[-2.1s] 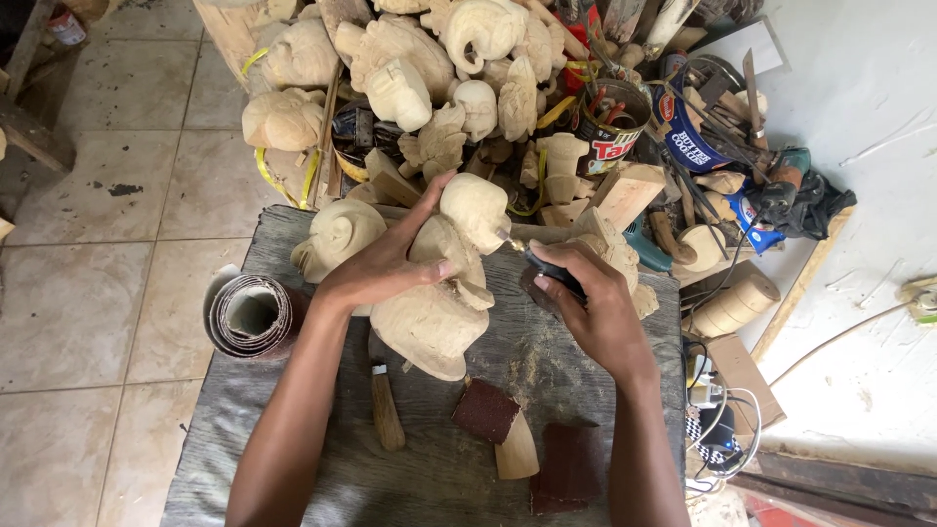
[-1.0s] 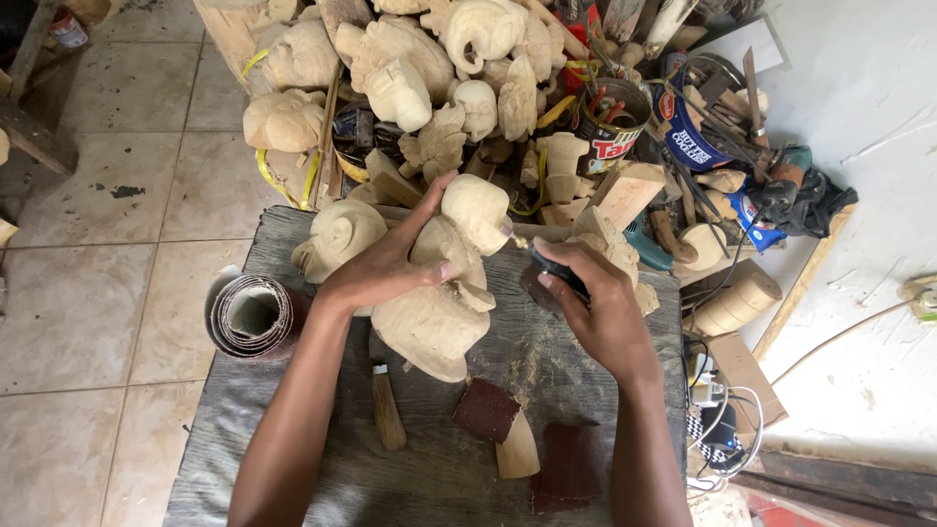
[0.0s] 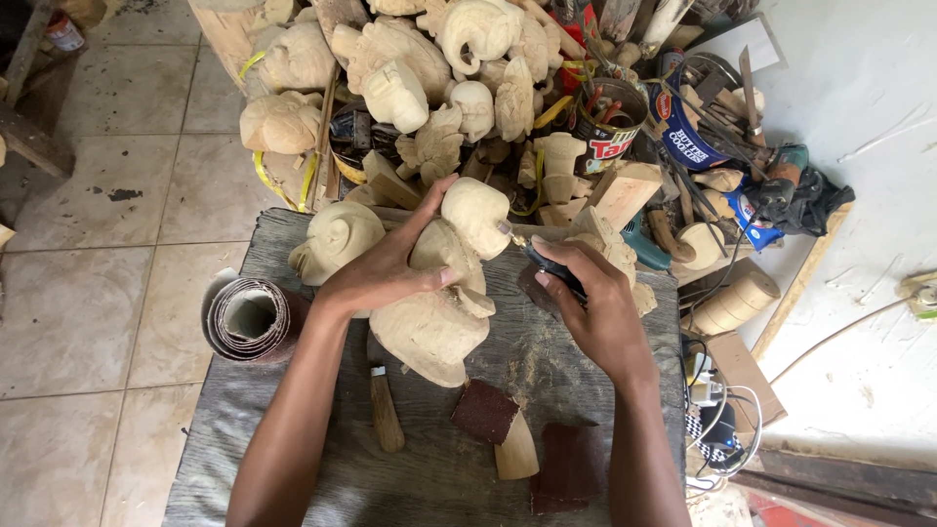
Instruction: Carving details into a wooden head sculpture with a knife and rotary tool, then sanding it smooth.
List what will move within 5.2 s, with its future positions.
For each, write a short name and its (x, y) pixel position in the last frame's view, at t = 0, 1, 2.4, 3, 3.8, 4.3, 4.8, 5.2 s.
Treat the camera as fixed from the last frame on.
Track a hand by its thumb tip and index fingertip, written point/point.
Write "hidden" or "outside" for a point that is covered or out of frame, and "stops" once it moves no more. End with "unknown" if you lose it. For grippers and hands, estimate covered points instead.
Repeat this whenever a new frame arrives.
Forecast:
right hand: (541, 277)/(536, 246) (535, 274)/(530, 245) (528, 287)/(514, 257) (536, 279)/(530, 248) (535, 292)/(519, 262) (531, 293)/(522, 263) (530, 290)/(528, 260) (530, 289)/(521, 263)

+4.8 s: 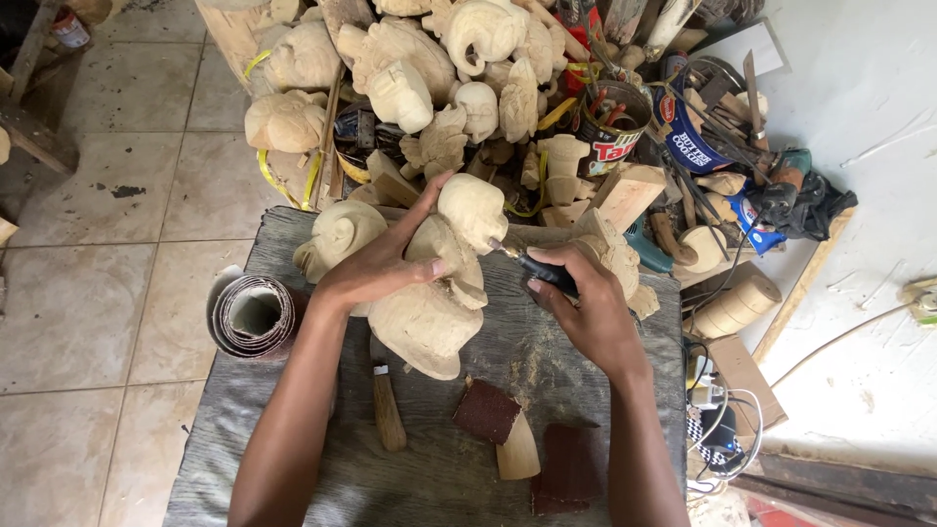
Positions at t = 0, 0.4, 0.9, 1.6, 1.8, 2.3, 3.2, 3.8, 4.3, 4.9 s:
pale wooden head sculpture with rounded top: (436, 277) (436, 278) (436, 280) (442, 286) (445, 289) (446, 289) (447, 291) (452, 290) (465, 289) (488, 266)
black corded rotary tool: (550, 274) (545, 278) (542, 281) (555, 272) (565, 269) (564, 267) (560, 275) (555, 271) (600, 255) (564, 283)
left hand: (447, 270)/(448, 171) (445, 272)/(446, 171) (446, 274)/(451, 174) (455, 283)/(460, 177) (453, 285)/(462, 177) (452, 287)/(463, 178) (455, 293)/(463, 183) (469, 286)/(466, 175) (475, 310)/(472, 169) (517, 314)/(442, 217)
right hand: (533, 290)/(531, 260) (532, 289)/(524, 263) (525, 289)/(516, 263) (541, 274)/(536, 239) (547, 266)/(543, 230) (545, 270)/(542, 234) (539, 278)/(536, 244) (543, 276)/(541, 237) (595, 265)/(600, 218) (547, 297)/(545, 263)

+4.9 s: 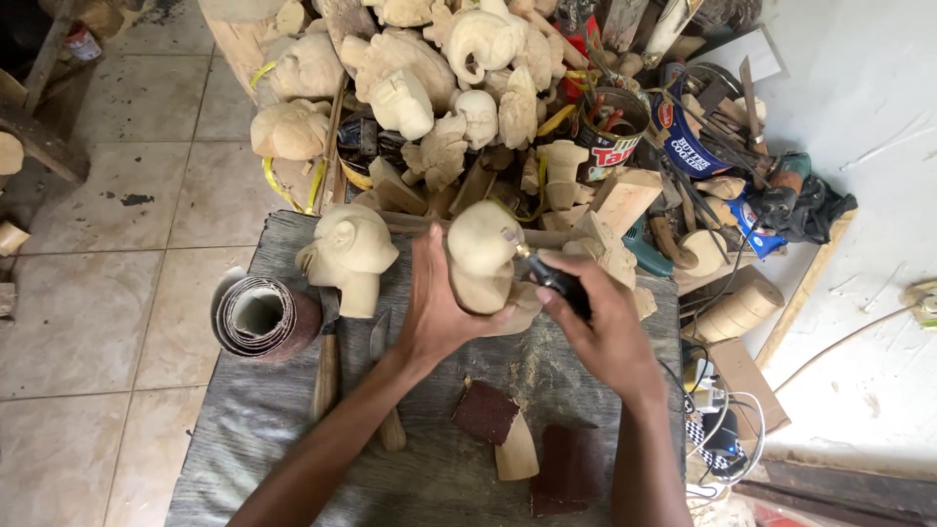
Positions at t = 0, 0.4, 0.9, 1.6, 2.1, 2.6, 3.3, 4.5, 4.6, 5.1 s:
pale wooden head sculpture with rounded top: (486, 266) (490, 269) (492, 267) (491, 267) (491, 267) (489, 268) (476, 295) stops
black corded rotary tool: (559, 283) (540, 285) (545, 271) (570, 270) (570, 309) (555, 307) (569, 326) (559, 361) (550, 382) (540, 368)
left hand: (515, 314)/(440, 219) (522, 315)/(458, 231) (524, 311)/(459, 230) (521, 312)/(461, 232) (516, 316)/(461, 225) (514, 313)/(456, 222) (493, 348)/(447, 244) stops
right hand: (543, 297)/(541, 262) (548, 308)/(534, 277) (550, 286)/(543, 264) (573, 289)/(575, 256) (575, 313)/(566, 259) (568, 294)/(559, 256) (564, 338)/(587, 262) (568, 378)/(586, 299) (560, 389)/(574, 309) (572, 406)/(555, 331)

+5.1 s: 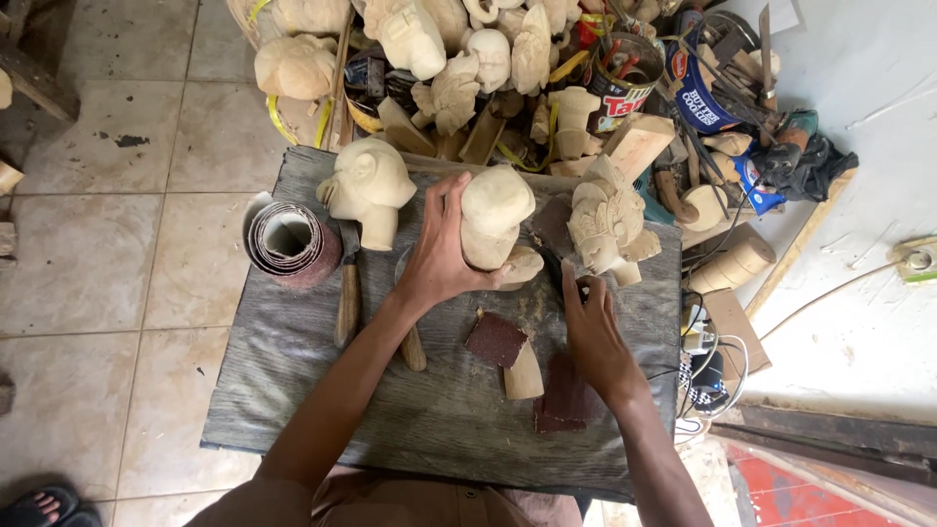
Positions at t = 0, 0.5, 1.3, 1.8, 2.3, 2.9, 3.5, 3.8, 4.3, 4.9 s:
black corded rotary tool: (562, 278) (570, 297) (570, 297) (570, 297) (570, 297) hidden hidden hidden hidden hidden
large curved dark red sandpaper piece: (565, 389) (574, 372) (567, 372) (563, 370) stops
small pale-backed sandpaper piece: hidden hidden hidden hidden (555, 271) (495, 199) (485, 197) (500, 185) (485, 200) (483, 184)
right hand: (577, 335)/(566, 264) (553, 452)/(529, 409) (531, 403)/(524, 394) (531, 394)/(525, 389) (571, 281)/(564, 274) (511, 229)/(491, 213) (510, 240)/(496, 207) (501, 219)/(508, 180) (507, 230)/(493, 215) (504, 204)/(488, 188)

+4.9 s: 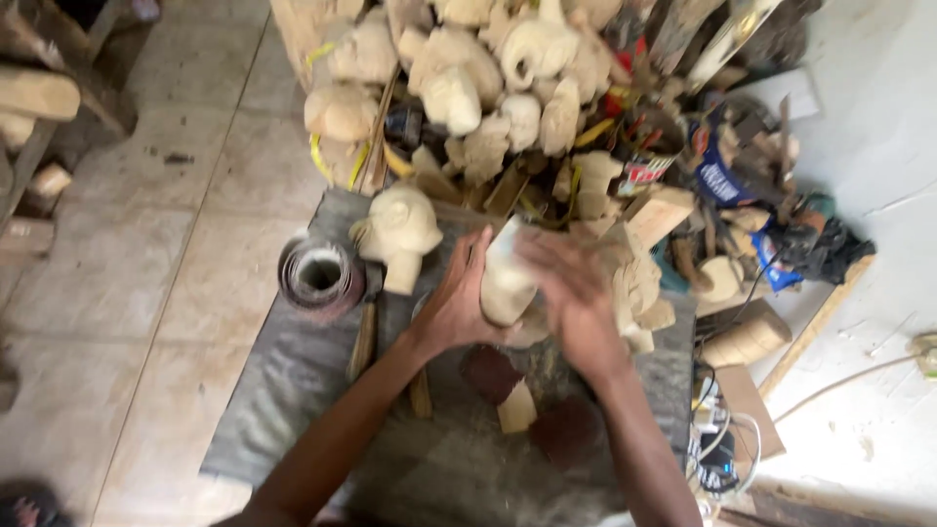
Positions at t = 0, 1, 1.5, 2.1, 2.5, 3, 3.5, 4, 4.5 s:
small pale-backed sandpaper piece: (508, 247) (524, 258) (532, 246) (527, 244) (518, 257) (539, 240) (528, 236) (529, 222) (527, 248)
left hand: (517, 338)/(488, 228) (526, 334)/(490, 232) (534, 324)/(491, 231) (532, 326)/(489, 234) (532, 325)/(485, 232) stops
right hand: (527, 268)/(512, 251) (566, 291)/(554, 261) (549, 275)/(532, 251) (548, 260)/(530, 252) (540, 297)/(526, 279) (533, 288)/(541, 241) (541, 255)/(525, 239) (548, 234)/(528, 227) (551, 265)/(531, 253)

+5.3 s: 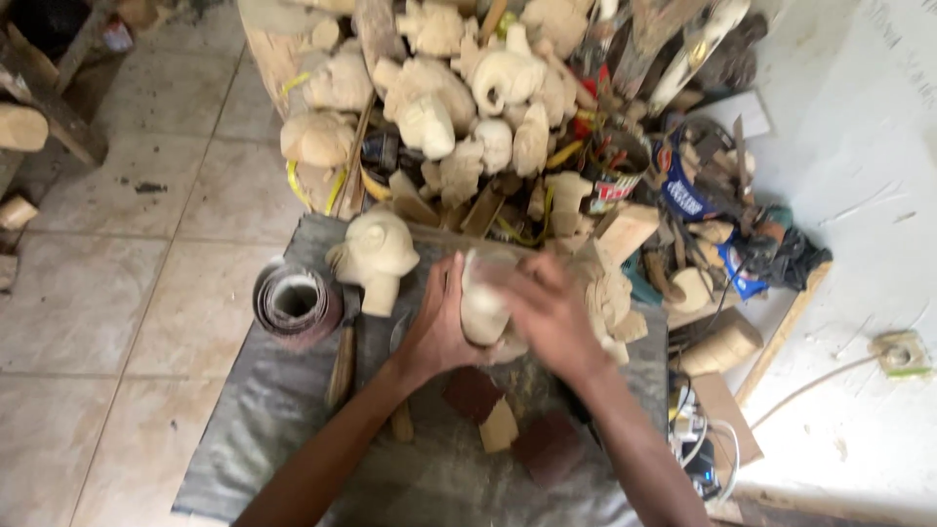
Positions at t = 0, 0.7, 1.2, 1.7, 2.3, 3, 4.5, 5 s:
small pale-backed sandpaper piece: (480, 271) (502, 264) (503, 257) (512, 263) (493, 292) (487, 296) (483, 270) (481, 281)
right hand: (494, 297)/(496, 294) (515, 265)/(520, 280) (520, 267)/(504, 263) (517, 296)/(509, 292) (502, 312)/(481, 301) (495, 331)/(490, 310) (502, 284)/(486, 278) (493, 294)/(481, 291)

